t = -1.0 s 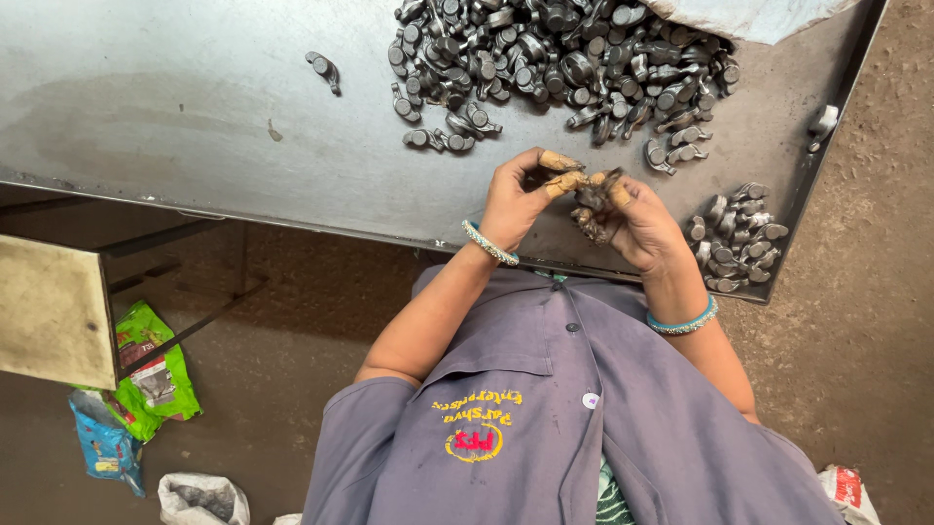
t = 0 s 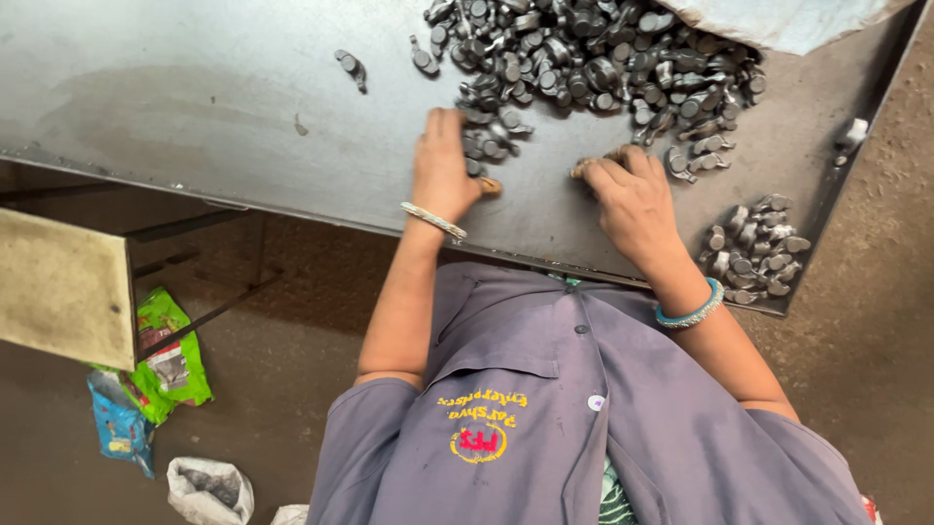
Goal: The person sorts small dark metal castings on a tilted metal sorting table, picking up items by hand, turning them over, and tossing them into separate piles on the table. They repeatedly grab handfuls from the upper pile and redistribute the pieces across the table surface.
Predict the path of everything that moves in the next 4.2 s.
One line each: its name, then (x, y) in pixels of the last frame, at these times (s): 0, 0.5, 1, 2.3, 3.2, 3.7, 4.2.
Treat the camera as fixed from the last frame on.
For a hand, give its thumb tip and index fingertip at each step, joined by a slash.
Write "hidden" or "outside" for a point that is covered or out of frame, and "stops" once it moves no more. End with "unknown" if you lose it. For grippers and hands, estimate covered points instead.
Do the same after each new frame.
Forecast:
handful of dark metal castings: (607, 165) (635, 175) (632, 186) (631, 183) (631, 154) (627, 199) (628, 207)
single dark metal casting: (352, 69) (352, 69) (386, 59) hidden hidden hidden hidden
small cluster of dark metal castings: (489, 137) (569, 153) stops
left hand: (489, 180)/(466, 118) (547, 157)/(531, 122) (456, 103)/(400, 32) (545, 204)/(518, 143) stops
right hand: (601, 188)/(584, 172) (644, 182)/(661, 163) (655, 193)/(649, 170) (608, 195)/(632, 174) (616, 168)/(619, 128) (604, 208)/(623, 192) (637, 196)/(630, 181)

